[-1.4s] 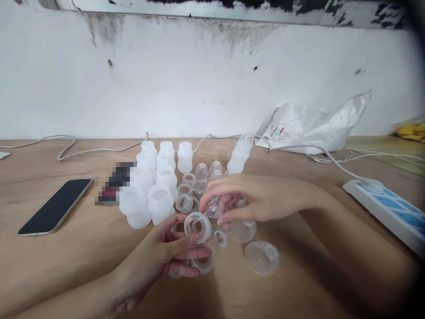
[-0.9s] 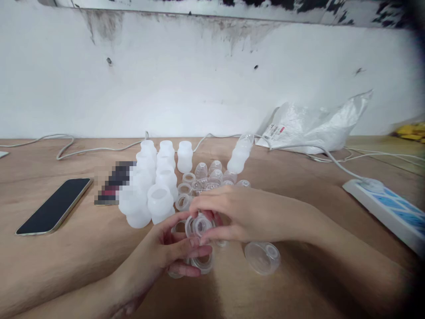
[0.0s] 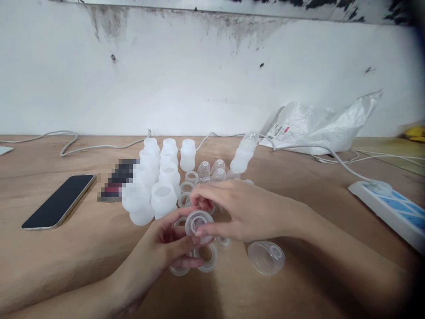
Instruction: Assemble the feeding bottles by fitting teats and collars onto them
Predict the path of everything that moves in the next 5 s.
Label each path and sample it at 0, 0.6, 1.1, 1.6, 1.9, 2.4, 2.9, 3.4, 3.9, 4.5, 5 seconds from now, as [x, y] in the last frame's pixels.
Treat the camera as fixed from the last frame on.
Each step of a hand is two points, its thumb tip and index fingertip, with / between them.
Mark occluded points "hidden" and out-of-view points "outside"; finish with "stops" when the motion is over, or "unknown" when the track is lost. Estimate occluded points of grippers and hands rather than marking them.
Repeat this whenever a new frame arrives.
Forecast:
clear screw collar: [199, 227] [203, 222] [207, 186] [210, 184] [210, 186] [210, 184] [206, 178] [210, 178] [211, 184] [207, 177] [210, 175]
clear silicone teat: [199, 225] [204, 217] [207, 184] [209, 182] [210, 184] [209, 183] [206, 178] [208, 176] [210, 182] [207, 175] [210, 173]
left hand: [210, 231]/[210, 213] [209, 241]/[209, 205] [209, 186]/[208, 183] [212, 181]/[206, 188] [209, 181]/[208, 189] [210, 180]/[208, 191] [206, 177]/[200, 180] [213, 179]/[202, 176] [210, 179]/[205, 183] [209, 173]/[200, 177] [209, 172]/[201, 177]
right hand: [197, 231]/[200, 214] [206, 222]/[193, 203] [204, 183]/[208, 182] [206, 173]/[202, 178] [207, 176]/[201, 179] [207, 175]/[200, 179] [206, 174]/[203, 170] [213, 165]/[198, 167] [211, 172]/[197, 177] [205, 176]/[200, 170] [216, 165]/[202, 160]

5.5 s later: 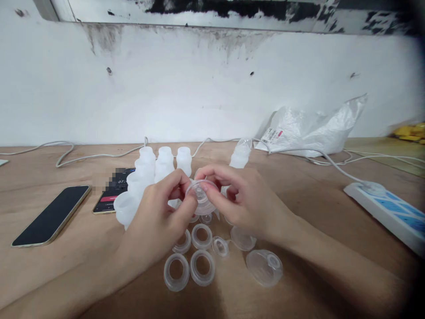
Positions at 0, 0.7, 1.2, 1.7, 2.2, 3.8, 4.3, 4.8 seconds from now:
clear screw collar: [202, 196] [203, 195] [201, 199] [201, 198] [200, 198] [210, 170] [202, 171] [199, 178]
clear silicone teat: [202, 193] [202, 192] [201, 195] [200, 195] [199, 196] [202, 164] [195, 165] [200, 168]
left hand: [197, 191]/[193, 204] [198, 189]/[193, 191] [196, 192]/[193, 199] stops
right hand: [204, 184]/[196, 187] [204, 186]/[190, 190] [205, 189]/[203, 194] [206, 190]/[202, 195] [204, 190]/[192, 191] [205, 174]/[205, 169] [208, 168]/[202, 167] [204, 180]/[197, 165]

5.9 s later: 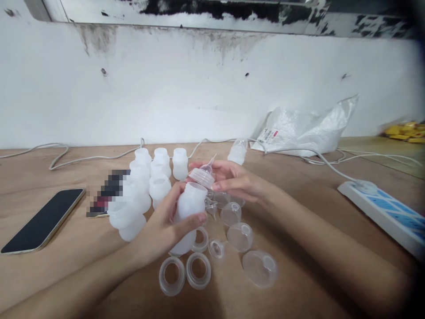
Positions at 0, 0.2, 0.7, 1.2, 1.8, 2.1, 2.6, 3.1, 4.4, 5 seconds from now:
clear screw collar: [202, 179] [202, 183] [203, 187] [199, 186] [197, 186] [198, 186] [199, 187] [200, 187] [200, 191] [206, 195]
clear silicone teat: [207, 168] [207, 173] [209, 177] [205, 177] [204, 175] [206, 177] [207, 179] [208, 179] [208, 183] [214, 186]
frosted feeding bottle body: [188, 217] [188, 216] [188, 219] [187, 210] [188, 207] [186, 207] [188, 205] [190, 205] [188, 207] [184, 234]
left hand: [209, 211]/[203, 195] [209, 211]/[196, 197] [209, 212]/[192, 198] [207, 211]/[188, 192] [210, 209]/[194, 195] [209, 212]/[194, 200] [211, 212]/[198, 201] [212, 215]/[199, 204] [209, 218]/[196, 202] [209, 220]/[208, 227]
right hand: [211, 189]/[192, 167] [210, 193]/[192, 172] [213, 199]/[193, 175] [199, 197]/[194, 179] [202, 191]/[186, 177] [188, 197]/[188, 180] [210, 198]/[192, 161] [198, 196]/[199, 181] [191, 192]/[208, 194] [206, 208]/[202, 194]

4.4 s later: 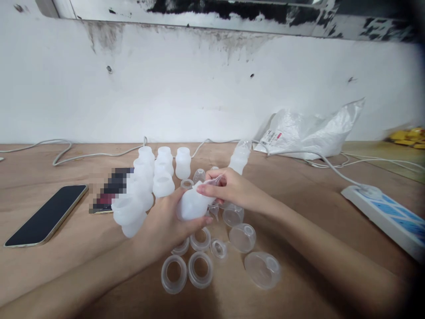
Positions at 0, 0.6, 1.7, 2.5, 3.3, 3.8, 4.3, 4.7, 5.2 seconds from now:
clear screw collar: [205, 191] [212, 194] [203, 192] [192, 210] [195, 214] [202, 214] [206, 214] [207, 214] [208, 217]
clear silicone teat: [212, 183] [220, 185] [213, 185] [204, 200] [205, 208] [213, 207] [217, 208] [218, 209] [218, 213]
frosted feeding bottle body: [192, 206] [188, 232] [193, 210] [175, 232] [169, 232] [174, 230] stops
clear domed bottle cap: [262, 269] [262, 269] [262, 269] [266, 283] [225, 202] [221, 204] [224, 205] [224, 207] [220, 212]
left hand: [213, 217]/[199, 201] [215, 219]/[213, 226] [200, 215]/[189, 202] [181, 238]/[181, 213] [176, 238]/[180, 216] [176, 240]/[175, 220] [175, 244]/[171, 219] [175, 240]/[172, 218] [174, 239]/[172, 219]
right hand: [196, 191]/[212, 194] [211, 207]/[206, 193] [191, 192]/[207, 196] [269, 285]/[256, 266] [230, 207]/[224, 189] [227, 211]/[220, 191] [231, 212]/[222, 193] [230, 215]/[221, 195] [226, 221]/[220, 199]

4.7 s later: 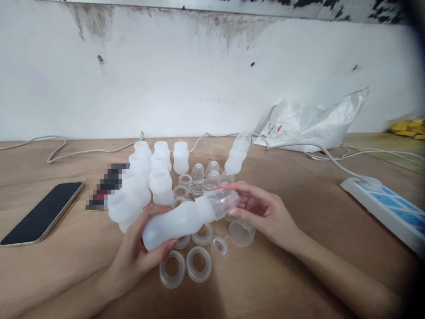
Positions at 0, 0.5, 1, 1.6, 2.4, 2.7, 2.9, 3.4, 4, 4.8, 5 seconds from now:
clear screw collar: [205, 210] [205, 213] [206, 217] [207, 218] [208, 220] [211, 217] [282, 158] [265, 153] [256, 153] stops
clear silicone teat: [216, 205] [217, 208] [218, 213] [218, 215] [220, 217] [225, 213] [303, 155] [271, 145] [261, 144] stops
frosted feeding bottle body: [171, 226] [171, 227] [171, 229] [171, 231] [171, 231] [173, 232] [228, 167] [251, 169] [245, 171] stops
clear domed bottle cap: [222, 203] [219, 207] [219, 213] [219, 215] [223, 217] [229, 213] [312, 153] [273, 143] [261, 142] stops
left hand: [172, 236]/[169, 214] [171, 235]/[169, 215] [173, 240]/[169, 218] [173, 242]/[169, 219] [172, 242]/[167, 218] [175, 251]/[169, 212] [175, 255]/[173, 209] [176, 236]/[182, 230] [173, 231]/[181, 230] [185, 296]/[192, 260] [188, 280]/[200, 265]
right hand: [228, 211]/[219, 190] [224, 216]/[218, 194] [223, 224]/[219, 199] [222, 231]/[218, 202] [223, 232]/[217, 204] [229, 225]/[222, 199] [291, 168]/[292, 140] [262, 154]/[272, 133] [252, 151]/[265, 131] [220, 242]/[211, 232] [227, 265]/[219, 253]

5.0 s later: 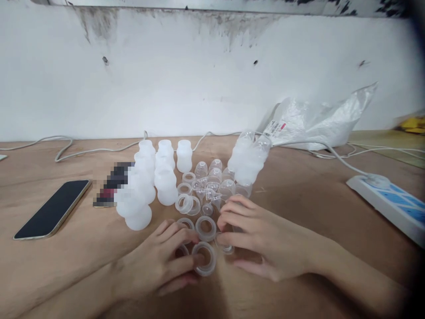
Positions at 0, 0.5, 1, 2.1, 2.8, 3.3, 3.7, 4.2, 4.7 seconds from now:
clear screw collar: [203, 258] [200, 255] [203, 216] hidden [198, 200] [194, 197] [197, 201] [200, 201] [202, 201]
clear silicone teat: [226, 244] [222, 231] [221, 204] [219, 200] [217, 184] [207, 200] [201, 204] stops
left hand: [193, 273]/[205, 259] [194, 264]/[201, 260] [189, 210]/[188, 221] unknown
right hand: [231, 259]/[223, 248] [232, 241]/[230, 240] [230, 202]/[226, 205] [233, 197]/[225, 202] [220, 181]/[222, 178] [210, 192]/[204, 194] [207, 199]/[204, 192] [204, 194]/[199, 185] [204, 196]/[199, 191]

